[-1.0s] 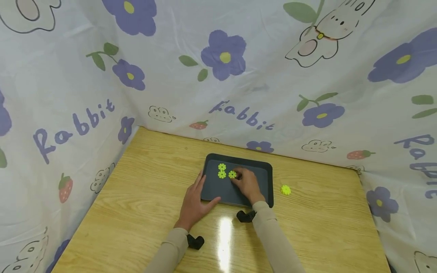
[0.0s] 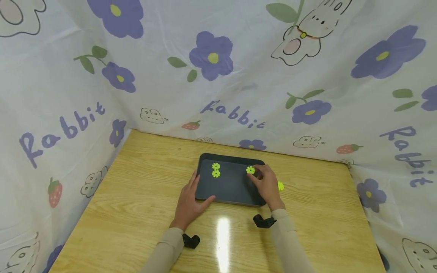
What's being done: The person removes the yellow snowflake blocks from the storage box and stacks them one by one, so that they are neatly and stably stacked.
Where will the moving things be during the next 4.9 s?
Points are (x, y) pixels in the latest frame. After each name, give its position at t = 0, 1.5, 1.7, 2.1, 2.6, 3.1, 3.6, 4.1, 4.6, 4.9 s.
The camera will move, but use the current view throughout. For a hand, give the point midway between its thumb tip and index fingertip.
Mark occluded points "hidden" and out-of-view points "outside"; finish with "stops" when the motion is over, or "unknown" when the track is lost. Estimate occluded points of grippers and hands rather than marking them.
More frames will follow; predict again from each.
yellow snowflake block: (251, 170) (279, 184) stops
yellow snowflake block: (216, 174) (216, 174) (216, 174) (216, 174) (216, 174) (216, 174) (217, 172) (217, 174) (219, 176) (225, 174)
right hand: (243, 170) (272, 183) (272, 184) (272, 177) (240, 161) (213, 170) (210, 172) (210, 173) (212, 175) (219, 174)

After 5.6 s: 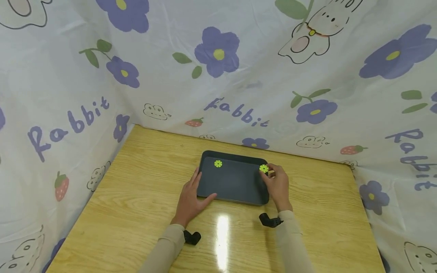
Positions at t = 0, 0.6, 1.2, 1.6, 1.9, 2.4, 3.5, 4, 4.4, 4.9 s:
yellow snowflake block: (264, 168) (286, 182) (282, 183) stops
yellow snowflake block: (218, 164) (218, 164) (218, 164) (218, 164) (218, 164) (218, 164) (219, 164) (220, 166) (223, 167) (237, 166)
right hand: (255, 168) (277, 181) (274, 182) (277, 180) (275, 171) (240, 159) (211, 164) (213, 165) (215, 168) (229, 166)

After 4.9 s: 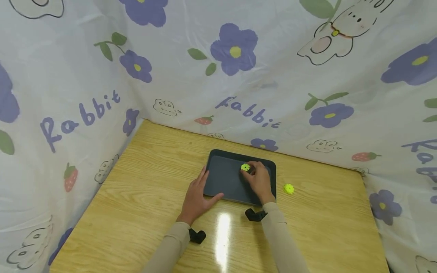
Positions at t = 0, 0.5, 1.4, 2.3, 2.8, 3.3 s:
yellow snowflake block: (245, 167) (276, 170) (290, 186) stops
right hand: (237, 167) (267, 168) (282, 184) (282, 185) (280, 183) (278, 184)

